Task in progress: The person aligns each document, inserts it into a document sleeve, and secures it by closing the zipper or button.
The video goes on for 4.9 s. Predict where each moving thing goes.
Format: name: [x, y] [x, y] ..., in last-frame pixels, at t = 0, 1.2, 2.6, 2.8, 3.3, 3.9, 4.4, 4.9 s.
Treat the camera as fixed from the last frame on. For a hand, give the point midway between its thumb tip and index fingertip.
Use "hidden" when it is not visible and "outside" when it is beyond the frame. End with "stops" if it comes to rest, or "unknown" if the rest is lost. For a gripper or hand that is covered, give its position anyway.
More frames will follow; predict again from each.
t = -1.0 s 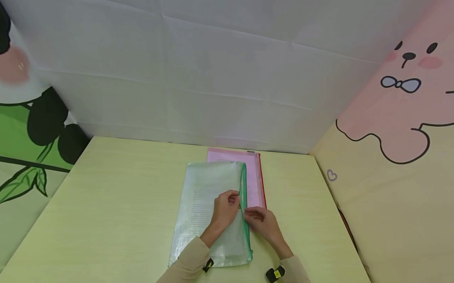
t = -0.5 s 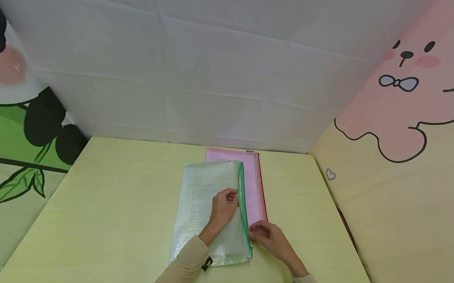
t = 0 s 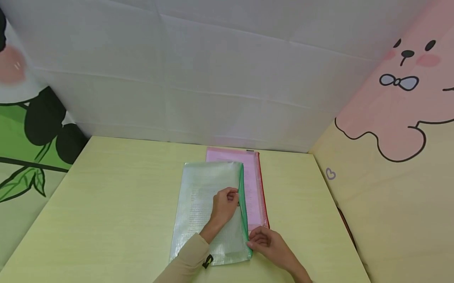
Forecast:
left hand: [232, 193] [236, 220] [235, 241] [235, 241] [233, 242] [232, 243] stops
right hand: [243, 239] [240, 233] [243, 234] [243, 230] [243, 223] [242, 214] [242, 205] [241, 195]

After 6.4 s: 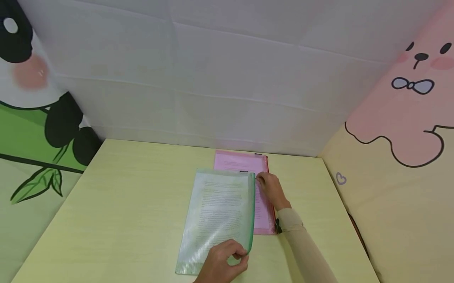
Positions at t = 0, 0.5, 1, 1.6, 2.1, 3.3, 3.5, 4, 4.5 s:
clear document sleeve with green zipper: [219, 219] [220, 221] [220, 222] [220, 223] [220, 223] [228, 227] [227, 226] [221, 216] [219, 213]
left hand: [240, 256] [240, 259] [239, 258] [240, 256] [242, 259] [224, 246] [208, 236] [180, 215] [177, 213]
right hand: [250, 178] [252, 175] [250, 178] [251, 188] [249, 203] [253, 211] [253, 211] [249, 204] [246, 200]

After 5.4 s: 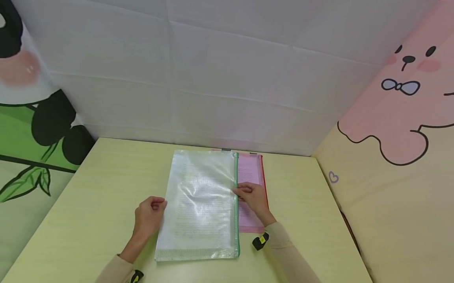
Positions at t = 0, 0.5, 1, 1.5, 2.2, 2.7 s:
clear document sleeve with green zipper: [201, 202] [191, 196] [180, 192] [173, 196] [164, 197] [165, 199]
left hand: [159, 201] [150, 195] [140, 191] [131, 196] [123, 195] [124, 198]
right hand: [228, 188] [218, 183] [208, 179] [201, 182] [194, 182] [194, 185]

